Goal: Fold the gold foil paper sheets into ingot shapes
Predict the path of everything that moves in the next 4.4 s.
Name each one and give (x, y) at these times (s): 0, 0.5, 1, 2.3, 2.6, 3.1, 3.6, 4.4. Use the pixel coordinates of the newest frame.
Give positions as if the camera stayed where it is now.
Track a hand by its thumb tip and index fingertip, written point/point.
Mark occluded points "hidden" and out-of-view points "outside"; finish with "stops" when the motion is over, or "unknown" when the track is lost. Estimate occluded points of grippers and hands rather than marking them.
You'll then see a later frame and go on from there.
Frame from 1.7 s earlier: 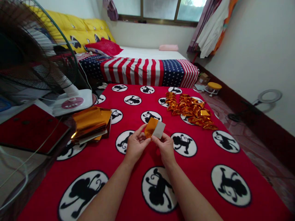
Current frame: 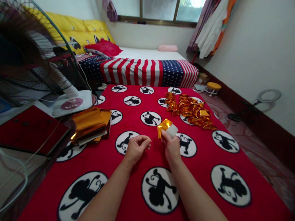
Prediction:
gold foil paper sheet: (167, 129) (160, 131) (161, 130) (160, 131) (158, 128) (158, 129) (152, 141) (143, 138)
left hand: (152, 139)/(150, 143) (155, 139)/(152, 148) (155, 139)/(152, 141) (153, 137)/(147, 147) (151, 137)/(147, 147) (151, 136)/(148, 147) (146, 137)/(141, 144) (142, 132)/(143, 130)
right hand: (162, 130)/(163, 129) (154, 134)/(155, 136) (155, 134)/(154, 136) (155, 135)/(155, 137) (153, 135)/(153, 138) (156, 136)/(154, 145) (159, 135)/(159, 137) (151, 143)/(149, 142)

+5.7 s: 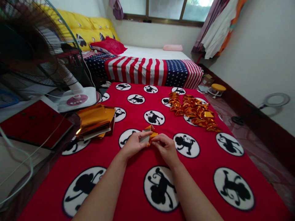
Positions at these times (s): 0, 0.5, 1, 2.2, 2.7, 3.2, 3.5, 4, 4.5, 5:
gold foil paper sheet: (149, 134) (149, 135) (150, 135) (151, 134) (151, 132) (151, 132) (152, 133) (153, 133) (153, 130) (153, 130)
left hand: (151, 145)/(154, 133) (152, 145)/(154, 133) (151, 143)/(153, 132) (154, 143)/(154, 132) (154, 141)/(152, 129) (155, 142)/(153, 130) (154, 142)/(153, 130) (151, 131)/(144, 123) (158, 139)/(155, 140) (157, 139)/(153, 139)
right hand: (153, 142)/(152, 141) (154, 142)/(152, 142) (154, 141)/(153, 142) (155, 140)/(158, 137) (156, 137)/(157, 138) (157, 136)/(158, 139) (154, 137)/(155, 137) (156, 135)/(159, 142) stops

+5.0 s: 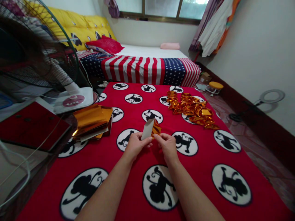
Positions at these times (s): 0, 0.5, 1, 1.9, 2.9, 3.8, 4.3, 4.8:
left hand: (155, 139)/(151, 139) (152, 139)/(150, 139) (148, 139)/(148, 139) (148, 140)/(150, 140) (150, 140)/(149, 142) (151, 142)/(150, 142) (148, 140)/(149, 142) (151, 139)/(149, 142)

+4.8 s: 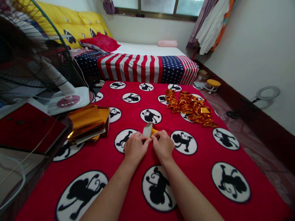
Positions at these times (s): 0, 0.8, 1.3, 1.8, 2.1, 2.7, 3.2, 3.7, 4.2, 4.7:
gold foil paper sheet: (149, 131) (150, 131) (150, 131) (150, 131) (151, 131) (153, 131) (152, 132) (148, 136) (148, 140) (148, 139)
left hand: (149, 139)/(147, 142) (149, 140)/(149, 138) (150, 140)/(151, 138) (142, 140)/(152, 138) (145, 140)/(154, 140) (147, 139)/(153, 139) (149, 140)/(153, 139) (150, 144)/(152, 144) (147, 149)/(153, 147) (148, 150)/(149, 151)
right hand: (154, 135)/(154, 138) (153, 136)/(155, 135) (157, 135)/(157, 136) (159, 135)/(155, 137) (158, 136)/(154, 137) (158, 138)/(154, 138) (158, 140)/(154, 138) (158, 140)/(153, 139) (154, 141)/(151, 141) (154, 143)/(152, 144)

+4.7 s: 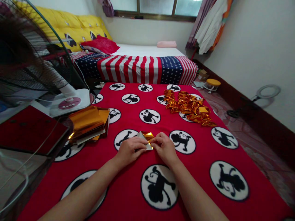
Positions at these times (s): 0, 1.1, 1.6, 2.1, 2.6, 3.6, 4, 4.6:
left hand: (147, 150)/(148, 150) (146, 145)/(146, 148) (146, 144)/(146, 147) (146, 144)/(145, 147) (146, 144)/(145, 147) (147, 144)/(145, 144) (148, 144)/(152, 144) (148, 144)/(151, 143)
right hand: (152, 143)/(151, 143) (156, 149)/(152, 148) (155, 149)/(153, 148) (157, 147)/(154, 148) (156, 146)/(153, 148) (153, 147)/(153, 148) (153, 147)/(153, 148) (151, 145)/(154, 147)

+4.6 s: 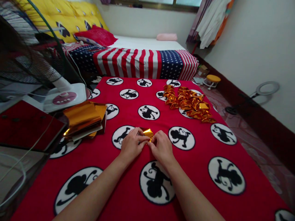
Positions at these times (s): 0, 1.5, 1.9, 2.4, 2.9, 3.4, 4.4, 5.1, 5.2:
gold foil paper sheet: (147, 134) (148, 135) (143, 135) (141, 139) (142, 140) (143, 141) (144, 140) (145, 138) (145, 137)
left hand: (147, 140)/(150, 139) (141, 139)/(150, 139) (131, 131)/(136, 124) (132, 134)/(141, 132) (134, 143)/(141, 140) (137, 140)/(139, 139) (137, 147)/(143, 145) (139, 141)/(142, 140) (138, 140)/(142, 140)
right hand: (150, 141)/(153, 143) (151, 144)/(152, 143) (150, 145)/(152, 144) (153, 143)/(153, 143) (149, 147)/(148, 142) (152, 143)/(149, 142) stops

